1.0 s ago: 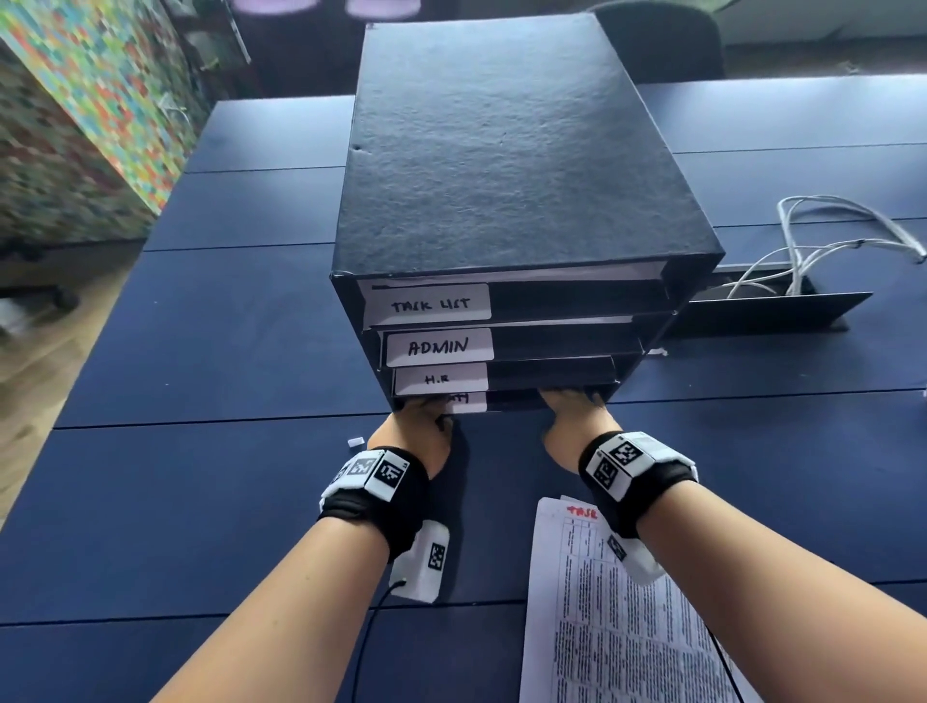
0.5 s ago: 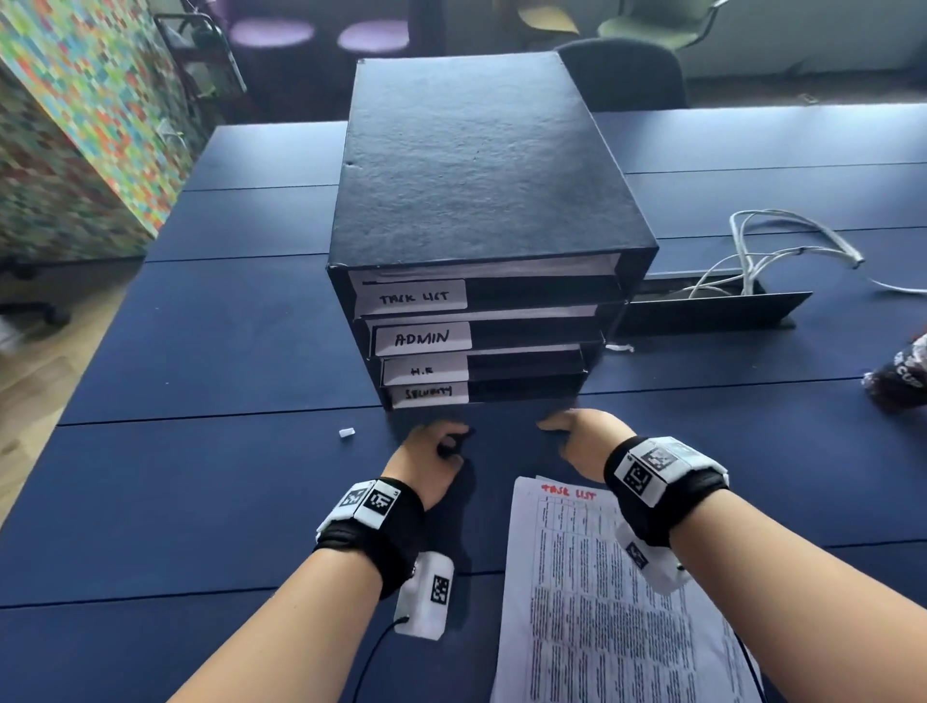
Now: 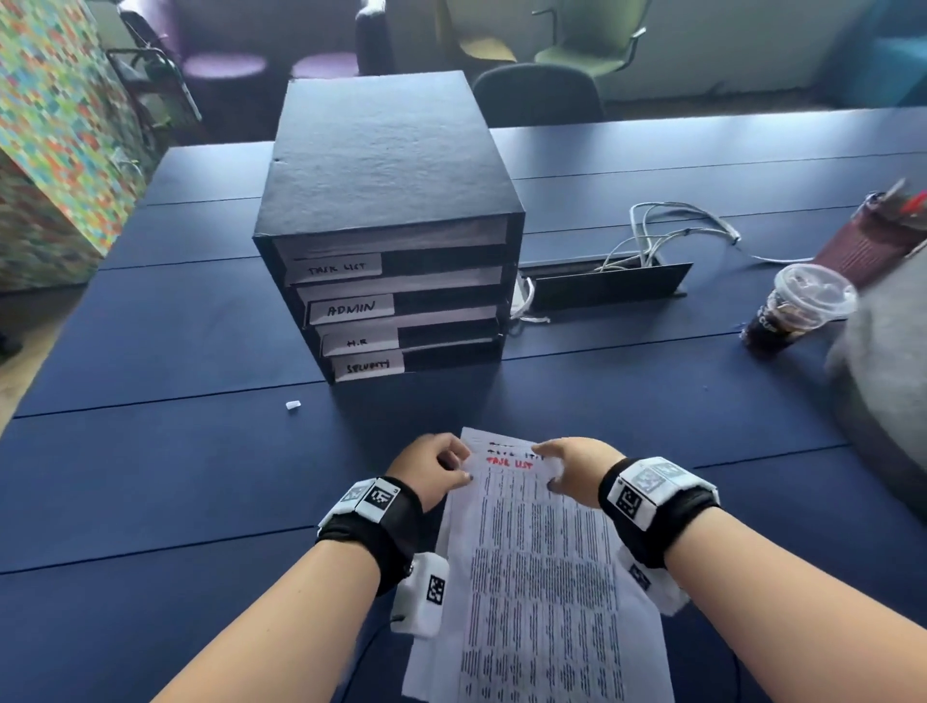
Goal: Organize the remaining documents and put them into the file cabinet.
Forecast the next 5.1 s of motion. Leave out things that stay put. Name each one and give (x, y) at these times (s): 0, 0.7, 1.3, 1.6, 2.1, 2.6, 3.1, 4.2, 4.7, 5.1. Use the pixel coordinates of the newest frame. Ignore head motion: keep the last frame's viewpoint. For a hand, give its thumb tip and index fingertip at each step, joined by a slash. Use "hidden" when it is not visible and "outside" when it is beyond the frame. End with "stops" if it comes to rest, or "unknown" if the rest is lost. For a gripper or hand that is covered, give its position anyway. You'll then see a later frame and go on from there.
printed sheets headed TASK LIST: (536, 587) (556, 588) (579, 608) (581, 608) (567, 597) (527, 529) (439, 401) (409, 266) (401, 244) (397, 247)
left hand: (469, 477)/(469, 463) (493, 507)/(465, 461) (463, 524)/(512, 513) (487, 497)/(481, 473) (532, 491)/(502, 482) (453, 480)/(451, 471) (351, 389)/(346, 366) (335, 273)/(327, 281) (317, 282)/(331, 265) (331, 267)/(336, 251)
right hand: (548, 479)/(532, 441) (571, 499)/(554, 444) (577, 503)/(565, 460) (579, 493)/(570, 479) (572, 470)/(569, 460) (558, 421)/(558, 412) (520, 414)/(509, 407) (476, 282)/(489, 282) (451, 259)/(442, 242) (441, 276)/(437, 242)

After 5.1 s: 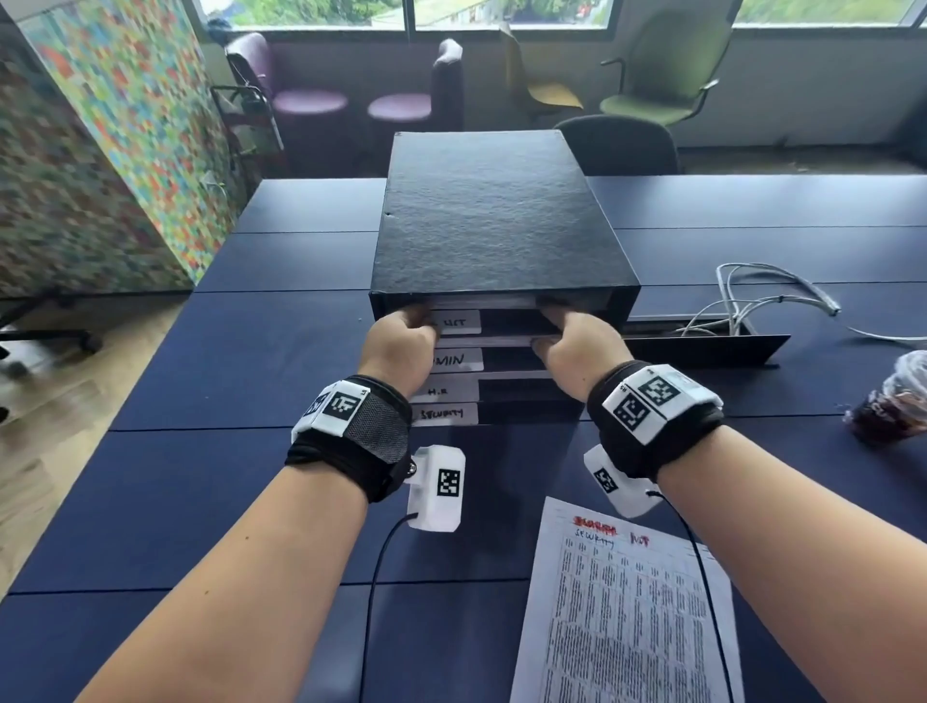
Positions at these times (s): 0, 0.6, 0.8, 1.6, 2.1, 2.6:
printed sheet headed Security with red scribble: (626, 620) (626, 620) (626, 620) (583, 618) (525, 515) (490, 443)
left hand: (433, 323)/(436, 305) (487, 455)/(516, 445) (510, 531)/(525, 515) (466, 532)/(476, 549) (440, 484)/(442, 477) (428, 471)/(433, 472)
right hand: (540, 339)/(535, 302) (594, 449)/(572, 418) (649, 538)/(638, 510) (649, 571)/(658, 530) (590, 536)/(582, 527) (542, 434)/(551, 436)

